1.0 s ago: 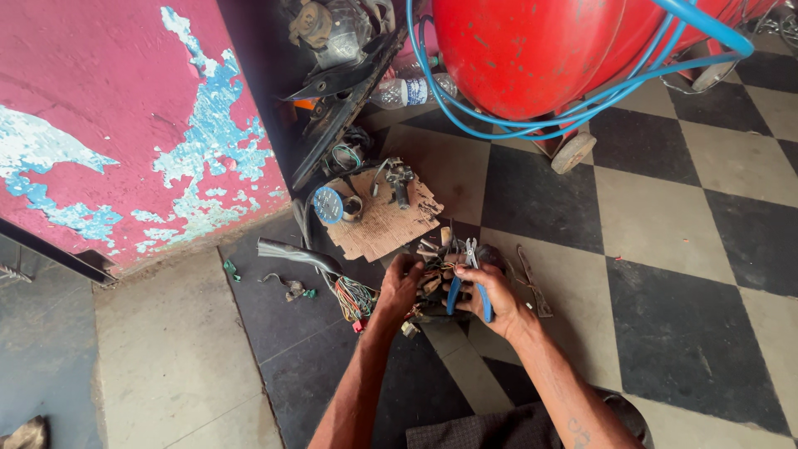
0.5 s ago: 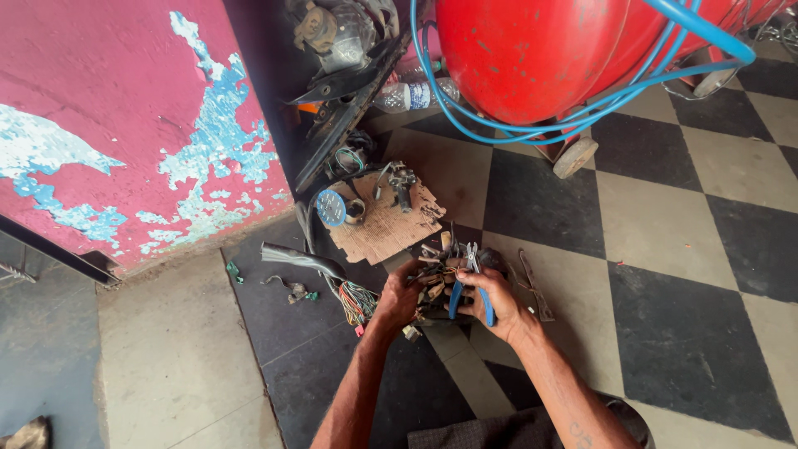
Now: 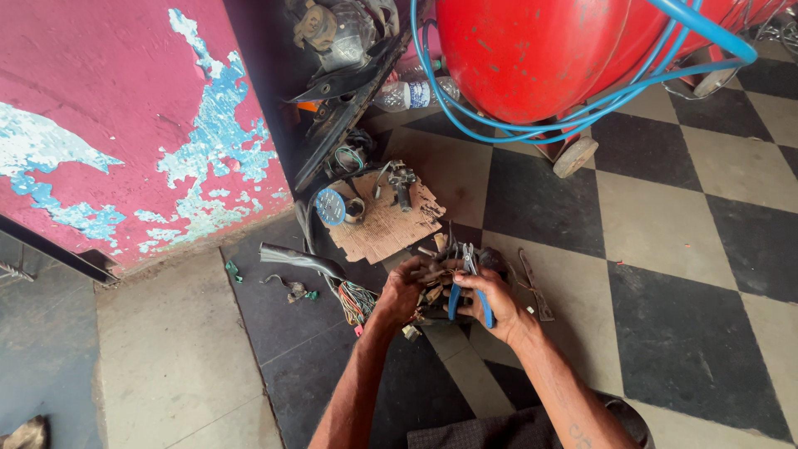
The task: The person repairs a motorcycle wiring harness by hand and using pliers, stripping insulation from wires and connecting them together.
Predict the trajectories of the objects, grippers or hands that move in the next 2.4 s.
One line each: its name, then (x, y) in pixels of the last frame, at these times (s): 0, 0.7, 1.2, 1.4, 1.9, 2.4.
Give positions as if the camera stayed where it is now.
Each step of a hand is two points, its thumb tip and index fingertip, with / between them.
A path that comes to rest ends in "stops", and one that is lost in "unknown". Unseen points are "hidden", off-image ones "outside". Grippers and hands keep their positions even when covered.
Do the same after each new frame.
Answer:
left hand: (427, 277)/(439, 271) (431, 273)/(443, 257) (431, 263)/(434, 265) (424, 261)/(427, 264) (422, 262)/(424, 265) (421, 263)/(415, 232)

